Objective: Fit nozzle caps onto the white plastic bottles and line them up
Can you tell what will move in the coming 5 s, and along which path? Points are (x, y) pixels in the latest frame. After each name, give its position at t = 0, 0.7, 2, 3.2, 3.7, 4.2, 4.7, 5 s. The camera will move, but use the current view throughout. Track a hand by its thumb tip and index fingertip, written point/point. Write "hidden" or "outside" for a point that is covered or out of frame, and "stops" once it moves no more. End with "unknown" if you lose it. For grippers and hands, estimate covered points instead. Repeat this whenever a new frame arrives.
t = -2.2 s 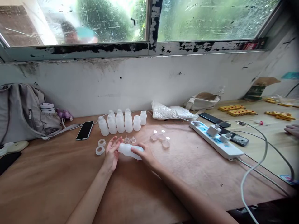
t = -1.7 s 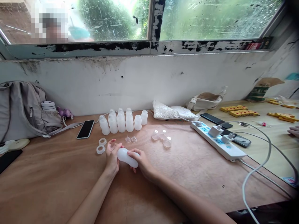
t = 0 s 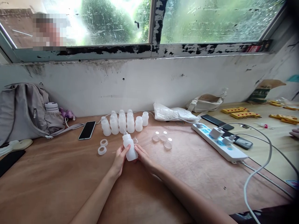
white plastic bottle: (130, 150) (129, 150) (132, 153) (134, 158) (133, 158) (134, 157) (131, 145) (145, 107)
white collar with nozzle: (127, 138) (134, 140) (141, 146) (143, 157) (142, 156) (143, 156) (140, 140) (153, 104)
clear dome cap: (156, 137) hidden (146, 143) (149, 156) (148, 156) (147, 156) (144, 138) (156, 103)
left hand: (131, 145)/(132, 144) (128, 145)/(128, 143) (130, 147)/(132, 149) (126, 150)/(129, 155) (125, 149)/(129, 155) (127, 148)/(129, 153) (120, 142)/(123, 142) (121, 143)/(121, 142)
right hand: (135, 145)/(130, 147) (151, 134)/(154, 132) (146, 138)/(146, 143) (144, 140)/(141, 151) (143, 142)/(140, 150) (143, 142)/(142, 149) (147, 134)/(144, 132) (156, 102)/(157, 98)

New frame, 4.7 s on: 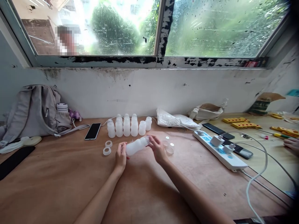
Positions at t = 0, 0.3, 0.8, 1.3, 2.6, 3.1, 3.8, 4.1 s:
white plastic bottle: (135, 147) (150, 112) (141, 120) stops
white collar with nozzle: (144, 142) (157, 110) hidden hidden hidden hidden hidden hidden
clear dome cap: (148, 141) (161, 109) hidden hidden (142, 115) stops
white screw ring: (107, 151) (107, 151) (107, 151) (106, 151) hidden (129, 150) stops
clear silicone nozzle: (138, 143) (138, 143) (138, 143) (138, 143) (138, 145) (138, 145) (136, 148) (135, 150)
left hand: (125, 144)/(128, 144) (125, 144)/(126, 144) (121, 146)/(122, 143) (120, 146)/(120, 144) (136, 158)/(139, 151) (132, 151)/(132, 146) (131, 151)/(131, 144) (133, 153)/(133, 145)
right hand: (151, 137)/(148, 136) (161, 108)/(161, 105) (141, 113)/(142, 111) (141, 116)/(141, 113) (142, 147)/(140, 145) (143, 148)/(140, 145) (140, 152)/(135, 146) (138, 156)/(134, 147)

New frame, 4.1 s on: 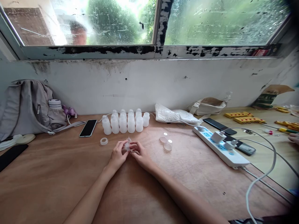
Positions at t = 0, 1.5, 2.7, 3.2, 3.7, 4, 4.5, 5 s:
left hand: (128, 150)/(129, 142) (129, 147)/(129, 147) (129, 148)/(128, 151) (130, 150)/(129, 147) (129, 150)/(129, 147) (130, 150)/(129, 149) (128, 147)/(131, 145) (133, 148)/(132, 146)
right hand: (133, 153)/(129, 144) (131, 147)/(130, 148) (131, 148)/(130, 150) (133, 150)/(131, 147) (133, 150)/(132, 148) (133, 148)/(132, 149) (135, 143)/(132, 142) (135, 143)/(135, 148)

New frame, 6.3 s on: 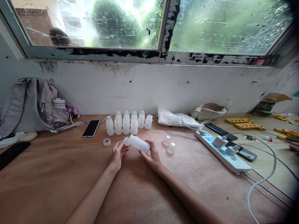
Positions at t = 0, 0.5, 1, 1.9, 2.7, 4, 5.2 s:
white plastic bottle: (139, 144) (138, 146) (138, 147) (136, 152) (135, 164) (136, 153) (139, 159)
clear dome cap: (171, 149) (171, 149) (171, 149) (171, 149) (171, 149) (171, 149) (150, 144)
white screw ring: (124, 146) (125, 145) (124, 143) (124, 149) (124, 153) (129, 144) (145, 150)
clear silicone nozzle: hidden hidden hidden hidden hidden (126, 137) (148, 145)
left hand: (124, 141)/(126, 141) (124, 142)/(125, 142) (123, 141)/(126, 138) (126, 142)/(126, 140) (129, 144)/(128, 136) (137, 148)/(138, 147) (143, 156)/(141, 151)
right hand: (141, 150)/(144, 141) (143, 153)/(144, 143) (141, 151)/(141, 145) (138, 156)/(139, 151) (133, 167)/(129, 171) (131, 163)/(133, 153) (153, 140)/(150, 139)

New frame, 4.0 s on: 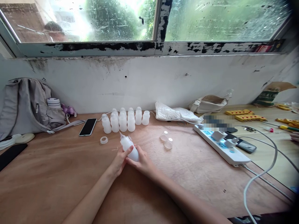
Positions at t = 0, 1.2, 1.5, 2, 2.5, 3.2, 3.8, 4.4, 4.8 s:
white plastic bottle: (131, 151) (134, 156) (133, 157) (135, 161) (131, 161) (132, 162) (141, 163) (133, 147) (138, 139)
clear dome cap: (168, 144) (146, 141) (145, 142) (152, 154) (149, 159) (148, 159) (154, 152) (134, 136) (140, 130)
white screw ring: (125, 141) (141, 147) (141, 147) (145, 156) (142, 159) (143, 159) (149, 155) (134, 140) (139, 133)
clear silicone nozzle: (121, 135) (144, 142) (144, 143) hidden hidden hidden hidden hidden hidden
left hand: (132, 146)/(134, 144) (139, 153)/(137, 148) (138, 152)/(137, 149) (141, 161)/(141, 153) (125, 143)/(128, 146) (128, 144)/(131, 151) (148, 166)/(146, 155) (136, 152)/(134, 141) (132, 153)/(131, 140)
right hand: (127, 161)/(129, 150) (148, 137)/(146, 135) (147, 138)/(145, 136) (147, 139)/(144, 149) (141, 147)/(141, 153) (141, 149)/(140, 154) (151, 135)/(150, 140) (137, 148)/(137, 142) (138, 143)/(141, 137)

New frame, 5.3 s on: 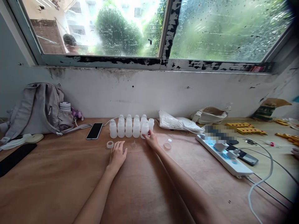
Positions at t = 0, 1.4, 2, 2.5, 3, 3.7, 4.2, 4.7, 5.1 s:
white screw ring: (110, 144) (134, 151) (139, 154) (140, 154) (139, 153) (138, 157) (138, 154) stops
clear silicone nozzle: (134, 145) (142, 150) (142, 154) (142, 154) (140, 153) (139, 153) stops
left hand: (126, 148)/(125, 142) (134, 155)/(136, 147) (137, 159)/(139, 150) (139, 159)/(140, 150) (139, 156)/(139, 150) (138, 154)/(137, 157) (138, 155)/(138, 151) (136, 156)/(138, 152) (135, 156)/(138, 151)
right hand: (143, 134)/(145, 130) (145, 153)/(142, 147) (144, 158)/(140, 148) (146, 157)/(142, 148) (142, 153)/(140, 152) (140, 154)/(140, 156) (140, 153)/(138, 152) stops

